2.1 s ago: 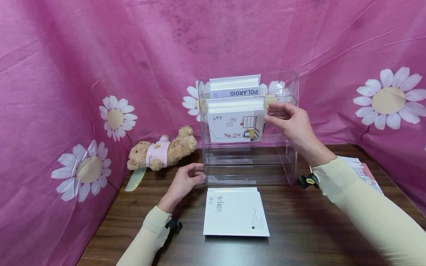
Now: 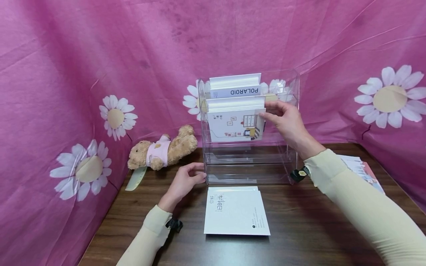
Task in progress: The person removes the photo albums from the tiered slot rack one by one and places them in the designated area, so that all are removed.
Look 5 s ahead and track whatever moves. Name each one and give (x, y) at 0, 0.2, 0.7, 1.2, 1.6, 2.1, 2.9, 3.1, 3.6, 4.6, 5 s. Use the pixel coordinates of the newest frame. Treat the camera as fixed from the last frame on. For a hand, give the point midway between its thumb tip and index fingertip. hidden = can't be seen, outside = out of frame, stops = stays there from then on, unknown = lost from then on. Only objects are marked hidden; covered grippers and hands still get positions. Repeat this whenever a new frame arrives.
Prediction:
white photo album with room illustration: (236, 123) (236, 123) (236, 123) (238, 121) (241, 119) (243, 116) (242, 126) (243, 128) (247, 132) (263, 147) (265, 159)
right hand: (266, 108) (267, 108) (267, 109) (270, 108) (272, 105) (276, 104) (277, 111) (278, 114) (283, 119) (300, 135) (303, 146)

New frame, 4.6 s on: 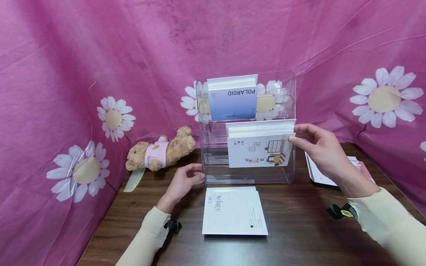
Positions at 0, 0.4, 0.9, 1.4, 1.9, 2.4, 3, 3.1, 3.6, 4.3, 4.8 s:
white photo album with room illustration: (260, 148) (263, 159) (274, 170) (285, 180) (293, 191) (305, 202) (309, 214) (309, 215) (307, 218) (305, 218) (303, 217)
right hand: (297, 135) (300, 146) (314, 159) (328, 170) (337, 182) (351, 194) (352, 206) (353, 207) (351, 209) (349, 209) (346, 202)

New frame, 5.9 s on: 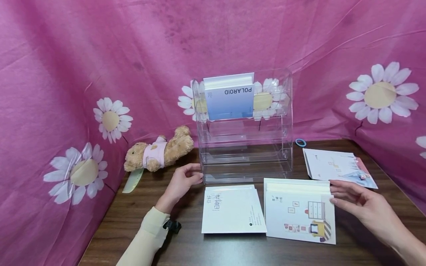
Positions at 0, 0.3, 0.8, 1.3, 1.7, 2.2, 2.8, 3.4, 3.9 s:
right hand: (339, 193) (337, 191) (333, 190) (330, 189) (327, 192) (326, 193) (322, 192) (322, 191) (324, 185)

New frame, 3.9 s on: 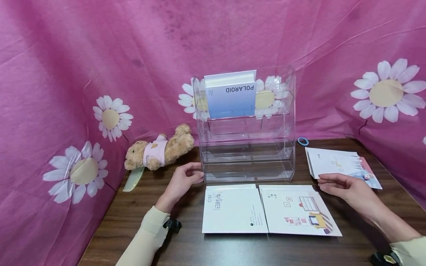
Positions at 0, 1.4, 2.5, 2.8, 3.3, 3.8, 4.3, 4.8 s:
right hand: (327, 185) (298, 134) (266, 86) (261, 83) (255, 83) (255, 83) (257, 80) (258, 78)

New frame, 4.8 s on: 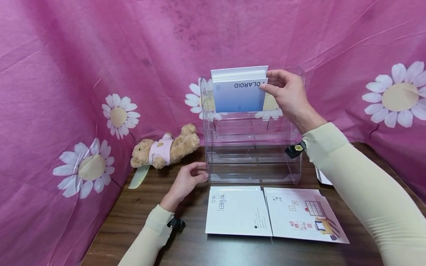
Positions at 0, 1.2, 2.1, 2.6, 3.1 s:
blue Polaroid photo album: (240, 93) (249, 103) (269, 116) (286, 128) (304, 140)
right hand: (266, 79) (279, 90) (301, 102) (319, 115) (338, 130)

